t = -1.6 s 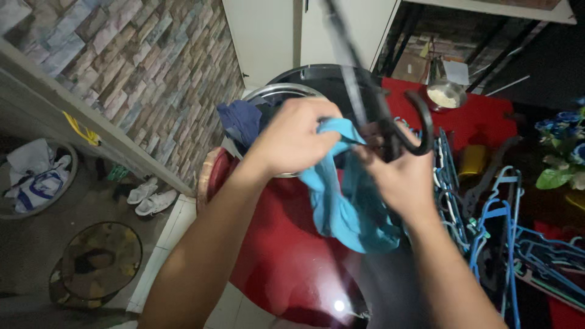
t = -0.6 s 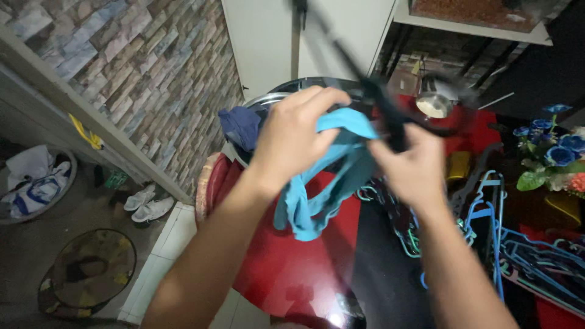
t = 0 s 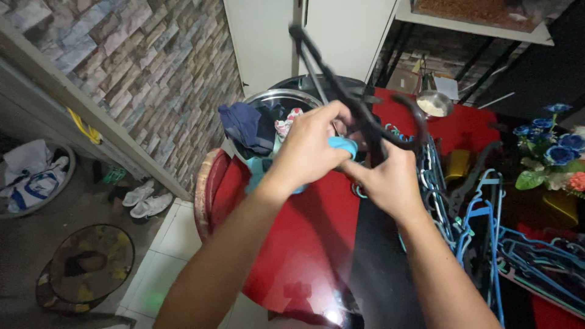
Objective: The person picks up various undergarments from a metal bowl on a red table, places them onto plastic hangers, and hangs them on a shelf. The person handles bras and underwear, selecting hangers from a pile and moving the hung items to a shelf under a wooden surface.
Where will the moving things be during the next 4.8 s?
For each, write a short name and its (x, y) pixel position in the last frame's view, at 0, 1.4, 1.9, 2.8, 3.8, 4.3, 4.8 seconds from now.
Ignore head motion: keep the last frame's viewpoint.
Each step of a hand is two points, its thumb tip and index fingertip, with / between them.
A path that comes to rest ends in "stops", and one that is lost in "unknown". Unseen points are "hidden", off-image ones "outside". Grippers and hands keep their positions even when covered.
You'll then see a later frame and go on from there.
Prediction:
light blue underwear: (336, 148) (355, 142) (298, 160) (333, 155) (314, 132) (300, 154) (289, 140)
black plastic hanger: (361, 114) (490, 124) (460, 138) (412, 129) (450, 63) (388, 125) (457, 182)
left hand: (345, 146)/(346, 120) (278, 102)/(291, 94) (302, 106)/(305, 78) (347, 114)/(348, 87) (324, 64)/(321, 60) (305, 101)/(313, 92) (306, 82)/(301, 90)
right hand: (342, 161)/(352, 134) (475, 143)/(477, 142) (466, 157)/(454, 160) (410, 141)/(406, 152) (314, 196)/(317, 189) (401, 144)/(424, 134) (447, 203)/(448, 204)

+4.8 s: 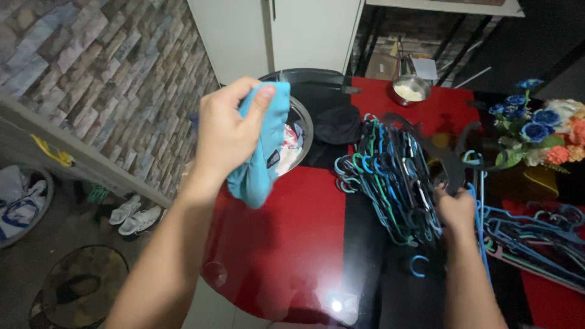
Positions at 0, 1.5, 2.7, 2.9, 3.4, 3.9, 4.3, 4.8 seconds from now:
light blue underwear: (261, 146) (304, 177) (293, 178) (290, 180) (276, 175) (260, 170) (267, 182) hidden
black plastic hanger: (443, 164) (381, 203) stops
metal bowl of clothes: (283, 137) (264, 136) (256, 166) stops
left hand: (271, 85)/(268, 93) (276, 198)/(268, 179) (293, 175)/(289, 167) (259, 143)/(285, 137) (284, 144)/(285, 138) (246, 137)/(277, 128) (271, 137)/(276, 126) (272, 140)/(270, 137)
right hand: (436, 186)/(437, 188) (306, 167)/(310, 151) (285, 191)/(282, 167) (288, 181)/(265, 177) (267, 186)/(264, 176) (256, 163)/(239, 168) (258, 176)/(249, 181) (272, 180)/(273, 180)

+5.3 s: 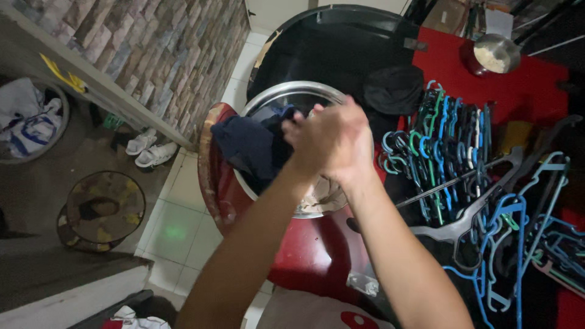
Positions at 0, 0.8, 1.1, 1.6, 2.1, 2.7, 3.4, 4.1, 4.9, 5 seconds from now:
light blue underwear: hidden hidden hidden (328, 118) (334, 92) (312, 90) (343, 103) (343, 92) (360, 88) (368, 70)
left hand: (326, 102)/(328, 98) (346, 125)/(353, 127) (349, 132)/(354, 137) (320, 95)/(343, 108) (277, 70)/(273, 62) (239, 42)/(225, 22) (223, 74)/(232, 61) (236, 64)/(235, 18) (258, 54)/(263, 4) (260, 53)/(267, 7)
right hand: (340, 111)/(321, 111) (307, 202)/(304, 189) (310, 205)/(302, 194) (324, 118)/(326, 105) (399, 71)/(401, 75) (408, 117)/(415, 115) (432, 80)/(440, 81) (473, 91)/(445, 82) (496, 93)/(498, 82) (496, 94)/(504, 78)

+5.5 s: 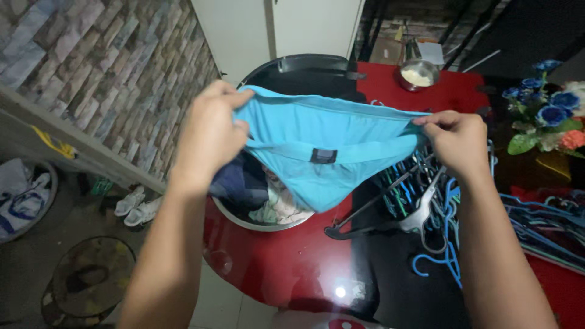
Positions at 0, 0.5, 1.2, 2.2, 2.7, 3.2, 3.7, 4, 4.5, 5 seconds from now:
light blue underwear: (324, 144) (329, 166) (327, 168) (314, 128) (302, 109) (244, 105) (167, 109) (218, 125) (236, 118) (259, 155)
black plastic hanger: (414, 212) (414, 212) (410, 212) (410, 107) (443, 46) outside (250, 43) (294, 47) outside (207, 100)
left hand: (239, 122)/(249, 94) (305, 153)/(320, 107) (307, 153)/(323, 105) (316, 93)/(311, 64) (304, 45)/(294, 41) (173, 24)/(179, 23) (147, 55)/(141, 49) (192, 55)/(191, 50) (195, 42)/(196, 39) (137, 113)/(135, 107)
right hand: (428, 127)/(421, 120) (403, 211)/(397, 219) (384, 224)/(379, 225) (398, 132)/(404, 138) (303, 150)/(318, 125) (303, 176)/(305, 169) (274, 174)/(270, 160) (254, 158)/(260, 127) (262, 200)/(256, 179) (347, 172)/(353, 166)

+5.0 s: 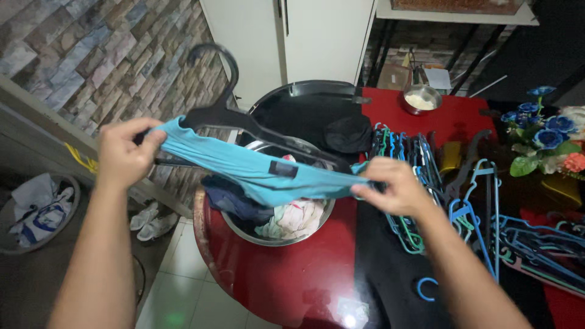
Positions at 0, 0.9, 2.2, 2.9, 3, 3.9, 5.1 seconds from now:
light blue underwear: (270, 172) (296, 171) (291, 164) (283, 150) (291, 147) (161, 235) hidden
black plastic hanger: (224, 123) (273, 127) (292, 118) (288, 100) (292, 89) (127, 165) hidden
left hand: (162, 132)/(161, 127) (215, 141)/(215, 140) (205, 133)/(213, 136) (183, 117)/(185, 110) (189, 129)/(185, 113) outside unknown
right hand: (354, 190)/(360, 184) (363, 148)/(371, 141) (382, 139)/(380, 137) (389, 130)/(385, 123) (398, 127)/(400, 107) (272, 135)/(272, 133) unknown

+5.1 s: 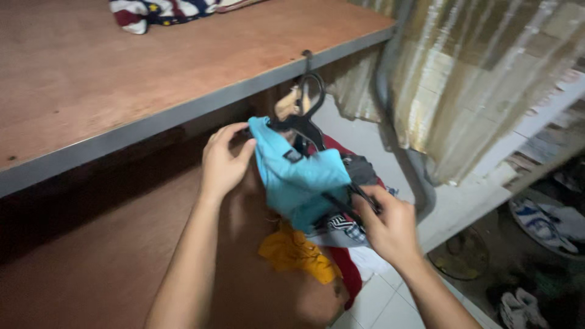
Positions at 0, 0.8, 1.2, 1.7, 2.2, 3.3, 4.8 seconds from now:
light blue underwear: (300, 175) (258, 127) (255, 106) (254, 107) (241, 105) (249, 105) (313, 115)
black plastic hanger: (302, 128) (265, 95) (259, 88) (260, 91) (252, 92) (257, 84) hidden
black hanger with bras: (294, 102) (294, 102) (294, 102) (300, 103) (303, 113) (305, 109) (305, 109)
left hand: (254, 143)/(245, 127) (243, 128)/(236, 107) (267, 128)/(259, 114) (262, 128)/(257, 115) (264, 131)/(246, 111) (258, 108)/(236, 100) (466, 211)/(494, 181)
right hand: (358, 199)/(357, 193) (280, 146)/(287, 139) (279, 132)/(281, 121) (281, 134)/(296, 127) (314, 121)/(322, 122) (273, 107)/(284, 96) (505, 237)/(534, 231)

